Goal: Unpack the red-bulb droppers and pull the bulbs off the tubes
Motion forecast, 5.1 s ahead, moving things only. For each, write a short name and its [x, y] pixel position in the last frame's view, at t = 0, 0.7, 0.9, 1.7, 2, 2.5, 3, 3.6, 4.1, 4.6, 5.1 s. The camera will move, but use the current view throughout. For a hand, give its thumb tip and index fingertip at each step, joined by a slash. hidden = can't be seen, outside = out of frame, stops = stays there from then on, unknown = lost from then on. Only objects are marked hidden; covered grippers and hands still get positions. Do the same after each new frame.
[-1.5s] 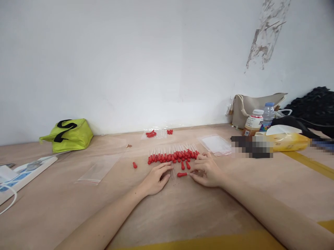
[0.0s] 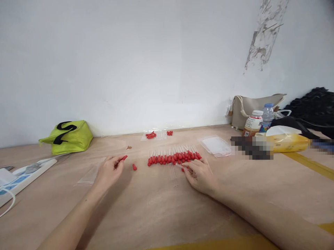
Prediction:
red rubber bulb: [123, 158] [131, 170] [131, 170] hidden hidden [131, 171] stops
clear dropper tube: [181, 166] [177, 173] hidden hidden hidden hidden hidden hidden hidden hidden hidden
red rubber bulb: [149, 163] [149, 163] [149, 163] [149, 163] [149, 161] [161, 178] [163, 184] [161, 185] [120, 163] [122, 165] [125, 167]
clear dropper tube: hidden hidden hidden hidden [150, 154] [172, 176] [172, 183] [173, 186] [177, 167] [176, 175] hidden
left hand: [124, 161]/[127, 158] [131, 166]/[130, 169] [130, 165]/[130, 167] [152, 164]/[147, 162] [152, 161]/[149, 163] [157, 180]/[158, 178] [165, 187]/[166, 182] [157, 186]/[159, 188] [120, 164]/[119, 159] unknown
right hand: [186, 168]/[183, 169] [178, 171]/[180, 174] [172, 180]/[177, 176] [188, 161]/[189, 170] [188, 164]/[189, 170] [180, 184]/[177, 166] [177, 183]/[175, 182] [182, 183]/[182, 185] [180, 168]/[178, 169] [173, 183]/[174, 172] [179, 170]/[180, 171]

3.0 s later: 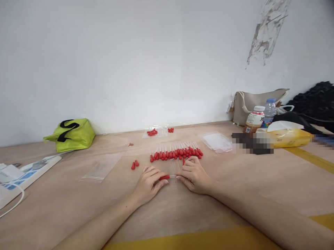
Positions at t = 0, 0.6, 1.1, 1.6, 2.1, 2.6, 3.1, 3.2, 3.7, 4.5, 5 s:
red rubber bulb: [165, 178] [163, 179] [123, 159] [125, 160] [128, 163] [131, 165] stops
clear dropper tube: [174, 177] [175, 180] [178, 162] [178, 170] hidden hidden hidden hidden hidden hidden hidden
red rubber bulb: [152, 159] [152, 159] [152, 159] [152, 159] [152, 159] [152, 157] [164, 167] [166, 167] [167, 171] [152, 164] [124, 161]
clear dropper tube: hidden hidden hidden hidden hidden [152, 150] [174, 164] [176, 164] [176, 171] [181, 158] [182, 167]
left hand: [167, 181]/[168, 177] [159, 180]/[161, 182] [123, 160]/[121, 155] unknown
right hand: [178, 177]/[177, 177] [183, 178]/[183, 180] [181, 163]/[179, 165] [174, 177]/[176, 167] [180, 166]/[181, 166] [188, 159]/[189, 166] [181, 172]/[179, 152] [180, 172]/[176, 159] [181, 172]/[177, 171] [189, 160]/[185, 159] [186, 164]/[185, 168]

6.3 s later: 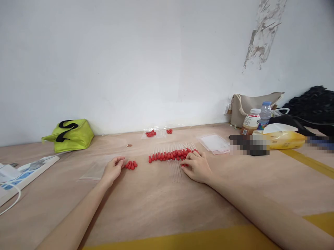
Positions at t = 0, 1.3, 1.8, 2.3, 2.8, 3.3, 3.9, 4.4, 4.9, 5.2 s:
red rubber bulb: hidden [175, 155] [162, 167] [165, 171] [164, 177] [164, 179] [130, 154] [129, 163] stops
clear dropper tube: hidden hidden [173, 160] [175, 169] [174, 177] [173, 179] [179, 163] [181, 170] hidden hidden
left hand: [125, 160]/[125, 158] [179, 152]/[180, 152] [156, 171]/[161, 168] [160, 177]/[165, 170] [163, 177]/[164, 178] [159, 178]/[162, 181] [130, 156]/[130, 151] [134, 160]/[132, 156] [134, 159]/[131, 155] [142, 163]/[141, 159]
right hand: [183, 166]/[182, 164] [190, 164]/[188, 161] [183, 164]/[181, 154] [181, 170]/[176, 168] [180, 176]/[179, 178] [182, 176]/[181, 178] [185, 164]/[182, 165] [179, 180]/[179, 168] [193, 158]/[191, 158] [193, 147]/[195, 148]

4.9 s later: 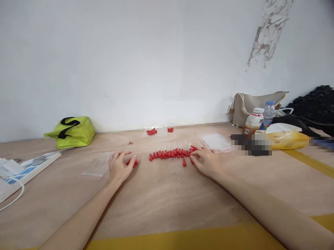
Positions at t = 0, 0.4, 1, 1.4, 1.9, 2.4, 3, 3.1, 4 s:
red rubber bulb: hidden [198, 148] [180, 170] [178, 174] [178, 177] [197, 153] [191, 159] [191, 161] [189, 161]
clear dropper tube: hidden hidden [166, 170] [169, 175] [170, 177] [159, 162] [166, 169] hidden hidden
left hand: [134, 156]/[131, 153] [142, 160]/[142, 157] [161, 176]/[164, 161] [165, 176]/[167, 176] [165, 177]/[168, 180] [154, 168]/[160, 163] [168, 178]/[171, 168] [168, 178]/[171, 167] [162, 175]/[168, 168]
right hand: [193, 156]/[192, 156] [193, 146]/[196, 147] [182, 169]/[181, 169] [179, 174]/[179, 174] [183, 176]/[181, 177] [197, 154]/[193, 152] [192, 160]/[193, 160] [190, 161]/[192, 161] [194, 147]/[194, 149]

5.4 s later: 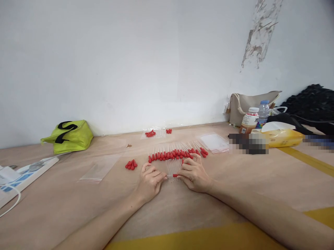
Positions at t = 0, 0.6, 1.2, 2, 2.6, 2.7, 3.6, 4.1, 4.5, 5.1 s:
red rubber bulb: [176, 176] [191, 155] [191, 161] stops
clear dropper tube: [169, 176] [158, 163] [164, 171] hidden hidden hidden hidden hidden hidden hidden
red rubber bulb: hidden hidden hidden [198, 150] [179, 166] [176, 170] [172, 176] [173, 176] [192, 153] [196, 161]
clear dropper tube: hidden hidden hidden hidden [167, 168] [167, 173] [166, 177] [167, 177] [159, 167] [161, 169]
left hand: [165, 176]/[167, 178] [152, 170]/[157, 164] [166, 177]/[168, 170] [167, 184]/[165, 169] [160, 172]/[160, 160] [163, 175]/[166, 170] [164, 178]/[163, 181] [165, 179]/[164, 181] [156, 170]/[159, 169] [159, 170]/[162, 169]
right hand: [179, 175]/[178, 177] [195, 157]/[189, 155] [196, 160]/[198, 161] [193, 149]/[197, 154] [183, 167]/[183, 167] [180, 171]/[181, 170] [175, 176]/[175, 177] [177, 176]/[179, 179] [193, 155]/[188, 154] [200, 157]/[203, 157]

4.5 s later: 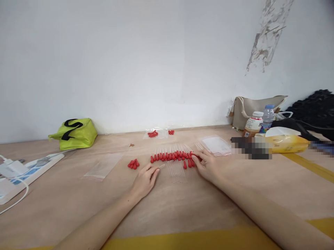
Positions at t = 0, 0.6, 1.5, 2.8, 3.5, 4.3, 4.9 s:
red rubber bulb: [194, 155] [198, 163] stops
red rubber bulb: hidden hidden [213, 149] [179, 170] [177, 173] [195, 156] [204, 157]
left hand: [158, 170]/[161, 169] [160, 170]/[164, 169] [164, 180]/[169, 169] [163, 172]/[162, 167] [166, 174]/[165, 177] [156, 170]/[159, 169] [163, 173]/[164, 170]
right hand: [195, 156]/[190, 155] [201, 159]/[205, 159] [208, 151]/[208, 152] [184, 172]/[182, 171] [178, 174]/[179, 174] [196, 156]/[192, 156] [200, 155]/[202, 155]

